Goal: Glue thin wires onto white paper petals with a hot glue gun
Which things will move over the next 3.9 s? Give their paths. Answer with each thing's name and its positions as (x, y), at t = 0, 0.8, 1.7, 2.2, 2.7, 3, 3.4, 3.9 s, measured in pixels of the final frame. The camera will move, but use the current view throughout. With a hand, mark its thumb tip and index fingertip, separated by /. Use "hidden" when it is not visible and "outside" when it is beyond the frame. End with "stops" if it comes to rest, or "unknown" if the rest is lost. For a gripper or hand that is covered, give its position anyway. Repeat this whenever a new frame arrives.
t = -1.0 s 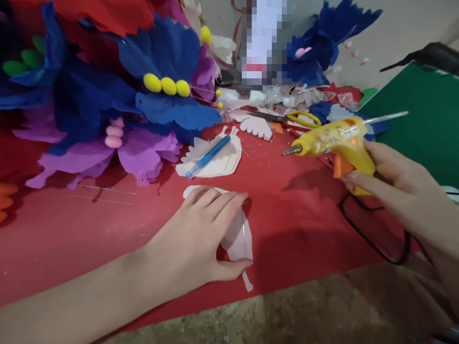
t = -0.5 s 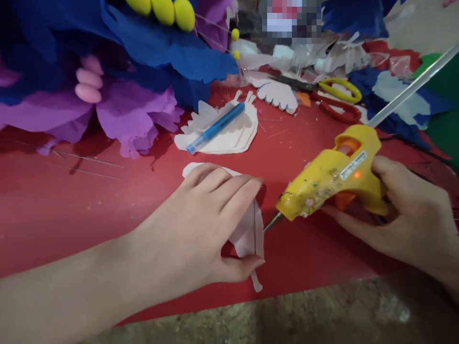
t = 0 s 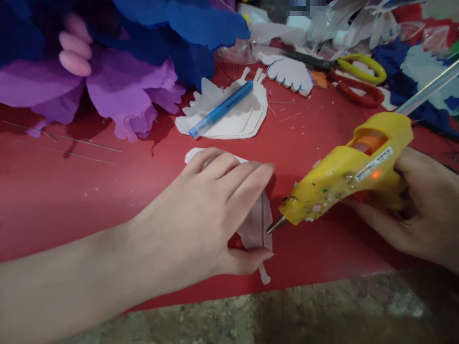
yellow hot glue gun: (355, 170) (355, 173) (363, 155) (371, 143) (378, 148) (370, 148) stops
translucent glue stick: (429, 89) (419, 102) hidden hidden hidden hidden hidden hidden
left hand: (267, 242)/(275, 184) (267, 242)/(273, 188) (271, 237)/(270, 183) (273, 238)/(268, 185) (270, 237)/(264, 188) (271, 240)/(265, 186) (270, 230)/(264, 185) (269, 228)/(263, 185)
right hand: (342, 194)/(355, 182) (345, 193)/(355, 181) (353, 184)/(360, 172) (358, 177)/(365, 159) (335, 195)/(376, 149) (341, 183)/(388, 184) (354, 176)/(395, 184) (347, 179)/(416, 193)

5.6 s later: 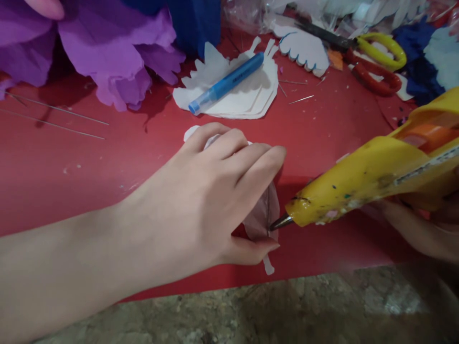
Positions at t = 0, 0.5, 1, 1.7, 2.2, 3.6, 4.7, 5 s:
yellow hot glue gun: (391, 167) (389, 163) (387, 158) (434, 146) (441, 82) (389, 103) (419, 95) (412, 96)
left hand: (293, 230)/(268, 173) (288, 238)/(270, 171) (284, 236)/(271, 177) (273, 234)/(279, 163) unknown

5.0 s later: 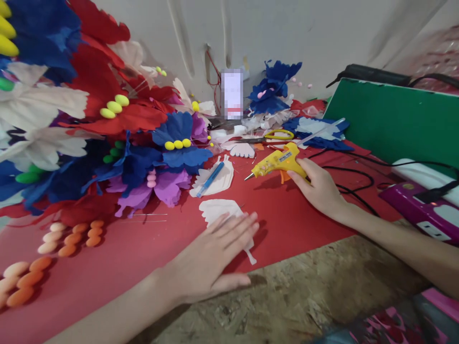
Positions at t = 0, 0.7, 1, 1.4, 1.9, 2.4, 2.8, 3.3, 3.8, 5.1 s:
yellow hot glue gun: (281, 161) (279, 164) (278, 165) (279, 165) (274, 170) (246, 173) (244, 180) (242, 189) (245, 191) (264, 135)
white paper petal with wire: (224, 216) (224, 216) (224, 216) (195, 235) (145, 242) (166, 232) stops
translucent glue stick: (321, 131) (320, 131) (315, 132) (318, 131) (309, 130) (291, 111) (291, 116) (276, 118) (297, 96) (317, 114)
left hand: (255, 281)/(258, 226) (222, 255)/(219, 230) (188, 222)/(196, 207) (182, 229)/(173, 232) (143, 209)/(144, 214) (247, 102)/(246, 123) (247, 119)/(241, 130) (265, 137)/(264, 150) (269, 146)/(267, 160) unknown
right hand: (289, 171)/(288, 165) (289, 175)/(287, 168) (288, 174)/(287, 168) (288, 177)/(287, 170) (284, 180)/(283, 174) (265, 180)/(259, 171) (264, 185)/(257, 177) (268, 188)/(258, 183) (265, 191)/(257, 184) (269, 157)/(267, 147)

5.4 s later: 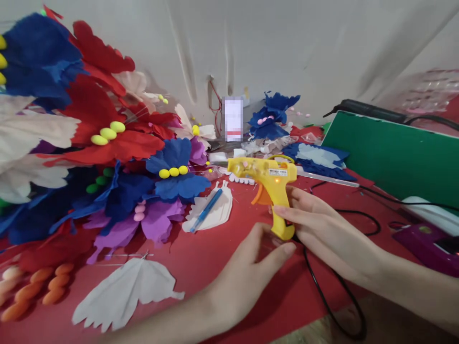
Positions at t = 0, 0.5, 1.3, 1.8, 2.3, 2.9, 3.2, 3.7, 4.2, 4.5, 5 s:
yellow hot glue gun: (269, 177) (232, 203) (248, 212) (251, 212) (251, 214) (254, 200) (284, 174) (299, 180) (306, 187) stops
translucent glue stick: (328, 180) (314, 177) (353, 214) (357, 212) (357, 220) (322, 193) (332, 158) (328, 168) (325, 178) stops
left hand: (293, 239)/(290, 234) (279, 239)/(270, 245) (278, 250)/(265, 268) (278, 254)/(271, 270) (283, 260)/(271, 276) (300, 263)/(289, 247) (258, 268)/(267, 279) (226, 236)/(231, 246) (216, 218)/(211, 237) (224, 238)/(221, 251) (233, 249)/(234, 226)
right hand: (271, 208)/(267, 197) (282, 195)/(278, 196) (312, 212)/(314, 214) (314, 217)/(319, 211) (303, 222)/(315, 215) (262, 219)/(262, 215) (288, 184)/(288, 188) (304, 179)/(303, 181) (224, 209)/(218, 212) (217, 209)/(216, 213) (220, 195)/(215, 200)

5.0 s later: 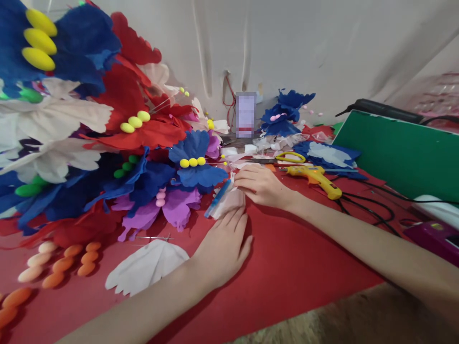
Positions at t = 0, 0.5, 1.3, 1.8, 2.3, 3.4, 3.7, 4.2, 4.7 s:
white paper petal: (232, 198) (259, 176) (270, 221) (274, 231) (278, 235) (280, 237) (282, 239) (283, 239) (250, 183)
red and yellow handled scissors: (277, 161) (277, 161) (277, 161) (277, 161) (277, 161) (277, 161) (280, 149) (298, 126) (308, 133)
left hand: (249, 235)/(248, 216) (248, 231)/(241, 209) (252, 213)/(252, 221) (255, 218)/(254, 223) (257, 222)/(254, 231) (260, 224)/(250, 244) (261, 226)/(250, 247) (261, 225)/(252, 244) (226, 180)/(220, 185)
right hand: (237, 185)/(232, 190) (268, 173)/(264, 174) (265, 198)/(261, 204) (261, 197)/(267, 213) (257, 202)/(261, 219) (282, 159)/(281, 155) (285, 152)/(284, 147) (301, 128)/(299, 123) (293, 146)/(288, 165)

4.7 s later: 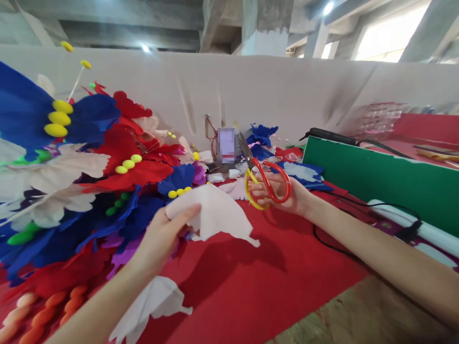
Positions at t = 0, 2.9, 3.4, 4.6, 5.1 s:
white paper petal: (214, 212) (204, 213) (207, 213) (208, 216) (201, 209)
red and yellow handled scissors: (257, 170) (250, 233) (248, 237) (249, 204) (287, 178)
left hand: (205, 208)/(202, 213) (197, 206)/(198, 221) (199, 207)/(198, 228) (199, 210)/(200, 220) (194, 204)/(192, 214)
right hand: (258, 174)/(258, 188) (255, 270)/(257, 295) (248, 257)/(249, 285) (257, 208)/(277, 238) (278, 171)/(278, 172)

